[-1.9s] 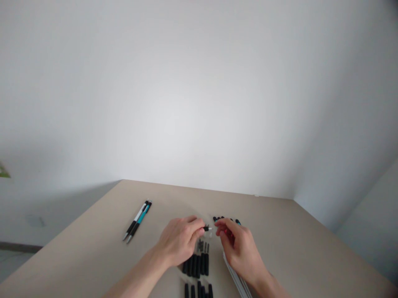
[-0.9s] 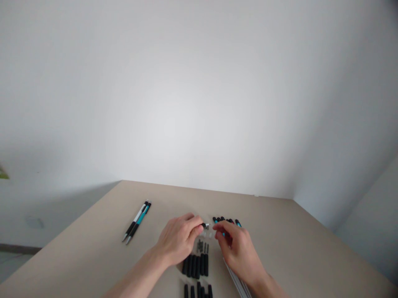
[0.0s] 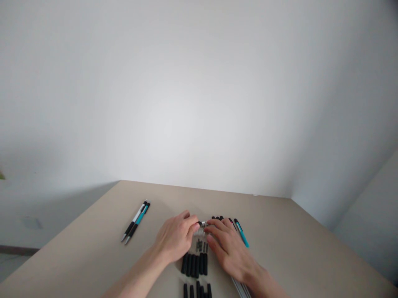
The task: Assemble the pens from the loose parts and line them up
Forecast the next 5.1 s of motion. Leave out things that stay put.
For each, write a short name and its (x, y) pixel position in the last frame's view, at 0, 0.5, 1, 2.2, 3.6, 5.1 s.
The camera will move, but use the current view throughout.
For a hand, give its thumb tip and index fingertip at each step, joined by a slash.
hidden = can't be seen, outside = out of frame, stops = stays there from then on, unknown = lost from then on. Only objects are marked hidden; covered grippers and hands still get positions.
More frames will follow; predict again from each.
silver cone pen tip: hidden (212, 221) (208, 229) (211, 232) (187, 209) (185, 207)
left hand: (196, 223)/(195, 231) (198, 226)/(196, 233) (201, 229)/(200, 237) (204, 230)/(206, 232) (188, 206)/(190, 209) (187, 206)/(192, 207)
right hand: (210, 236)/(202, 235) (217, 224)/(211, 226) (211, 230)/(208, 232) (210, 230)/(219, 250) (212, 226)/(211, 231) (208, 231)/(207, 253)

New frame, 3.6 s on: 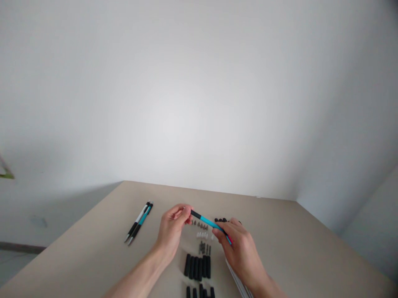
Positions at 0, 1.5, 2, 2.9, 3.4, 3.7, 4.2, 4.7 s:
teal pen with black grip: (208, 222) (201, 224) (188, 230) (182, 215) (185, 209) (181, 207) (184, 210) (197, 224)
silver cone pen tip: (190, 211) (187, 209) (185, 199) (175, 191) (189, 199) (183, 196) (189, 198) (206, 233)
left hand: (191, 208)/(192, 211) (189, 208)/(194, 209) (190, 206)/(194, 202) (178, 198)/(186, 197) (189, 209)/(192, 218) (184, 207)/(191, 212) (190, 211)/(194, 211) (198, 227)/(206, 228)
right hand: (215, 228)/(213, 233) (211, 233)/(210, 256) (249, 211)/(246, 219) (260, 214)/(258, 219) (256, 213)/(259, 214) (255, 212)/(258, 213) (254, 212)/(257, 211) (253, 210)/(255, 214)

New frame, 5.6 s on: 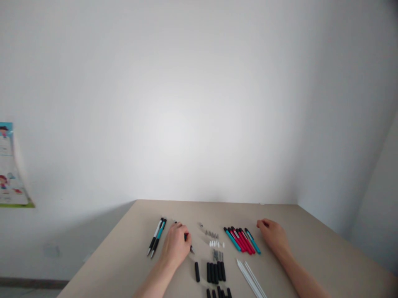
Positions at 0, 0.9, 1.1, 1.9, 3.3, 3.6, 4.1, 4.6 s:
teal pen with black grip: (185, 238) (181, 231) (178, 229) (171, 227) (171, 226) (171, 225) (173, 226) (178, 226)
teal pen barrel with black clicker: (252, 241) (252, 241) (252, 241) (252, 241) (252, 241) (252, 241) (249, 229) (206, 242)
silver cone pen tip: (193, 252) (176, 255) hidden hidden hidden hidden hidden (160, 253)
left hand: (187, 234)/(190, 239) (175, 232)/(174, 235) (170, 233)/(169, 235) (164, 229)/(159, 226) (162, 229)/(160, 224) (162, 229)/(161, 225) (176, 223)/(177, 215) (203, 244)/(204, 248)
right hand: (259, 221)/(257, 227) (256, 220)/(253, 226) (255, 219)/(253, 226) (256, 220)/(253, 226) (252, 221)/(251, 228) (249, 226)/(249, 231) (247, 222)/(248, 227) (208, 245)/(203, 244)

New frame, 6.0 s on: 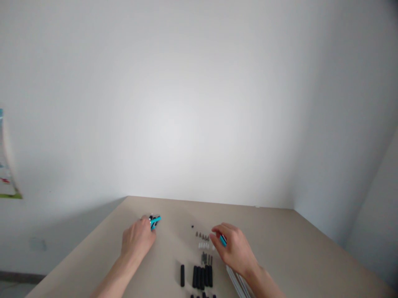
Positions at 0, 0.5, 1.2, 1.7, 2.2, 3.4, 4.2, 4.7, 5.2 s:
teal pen barrel with black clicker: (154, 221) (153, 223) (153, 223) (153, 219) (184, 234) (187, 231) (189, 233) (193, 239) (194, 243)
small white plastic pen insert: (214, 247) (214, 247) (214, 247) (214, 247) (213, 247) (207, 237) (208, 234) (202, 241) hidden
left hand: (150, 228)/(148, 228) (151, 230)/(148, 234) (153, 230)/(148, 233) (156, 221)/(151, 226) (183, 235)/(185, 241) (189, 234)/(188, 242) (192, 233)/(190, 240) (196, 242)/(197, 249) (197, 244)/(198, 252)
right hand: (213, 234)/(212, 236) (223, 239)/(215, 238) (220, 240)/(215, 240) (220, 242)/(214, 241) (217, 249)/(212, 248) (213, 239)/(208, 242) (212, 235)/(208, 238) (205, 243)/(203, 246) (203, 243)/(203, 245)

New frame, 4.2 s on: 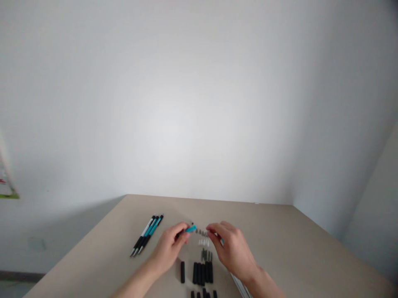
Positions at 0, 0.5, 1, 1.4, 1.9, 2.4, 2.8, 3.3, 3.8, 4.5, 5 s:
teal pen barrel with black clicker: (188, 230) (192, 237) (193, 240) (194, 241) (187, 231) (187, 233) (185, 233) (188, 244) (180, 233) (185, 246) (186, 246)
white ink refill: hidden hidden hidden hidden (239, 285) (239, 285) (235, 283) (201, 248) (204, 234) (198, 247) (198, 246)
small white plastic pen insert: (207, 231) (201, 237) hidden hidden hidden hidden hidden hidden hidden hidden hidden
left hand: (191, 231)/(189, 237) (194, 239)/(196, 246) (196, 241)/(197, 249) (196, 243)/(197, 251) (188, 232)/(190, 241) (189, 235)/(189, 244) (188, 234)/(193, 236) (194, 245)/(199, 248) (190, 231)/(190, 240) (193, 249)/(197, 250) (194, 247)/(197, 251)
right hand: (211, 232)/(207, 235) (204, 240)/(202, 243) (202, 240)/(202, 242) (201, 241)/(200, 242) (238, 265)/(232, 270) (239, 268)/(233, 271) (232, 269)/(228, 273) (208, 252)/(206, 256) (214, 237)/(214, 245) (205, 248)/(209, 264) (204, 243)/(211, 263)

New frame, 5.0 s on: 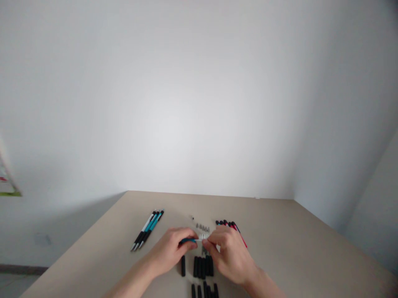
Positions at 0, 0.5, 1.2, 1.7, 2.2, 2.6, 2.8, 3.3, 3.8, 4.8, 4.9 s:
teal pen barrel with black clicker: (188, 241) (186, 240) (183, 234) (183, 235) (184, 239) (185, 240) (186, 241) (185, 239) stops
white ink refill: (200, 241) (199, 239) (196, 230) (196, 232) (198, 238) (198, 239) (199, 240) (196, 239) (195, 237) stops
small metal spring: hidden hidden (213, 250) (213, 250) (210, 236) (208, 237) (203, 239) hidden hidden hidden hidden
left hand: (196, 243)/(199, 246) (196, 240)/(197, 247) (191, 230)/(190, 243) (191, 233)/(189, 246) (193, 238)/(192, 249) (194, 238)/(193, 249) (195, 240)/(195, 251) (195, 238)/(194, 248) (194, 237)/(192, 248) stops
right hand: (206, 238)/(214, 258) (204, 238)/(213, 255) (214, 237)/(209, 237) (222, 249)/(215, 251) (218, 235)/(214, 238) (215, 237)/(212, 241) (210, 239)/(207, 244) (214, 237)/(211, 237) (218, 236)/(213, 237) (213, 230)/(209, 233) (215, 229)/(211, 232)

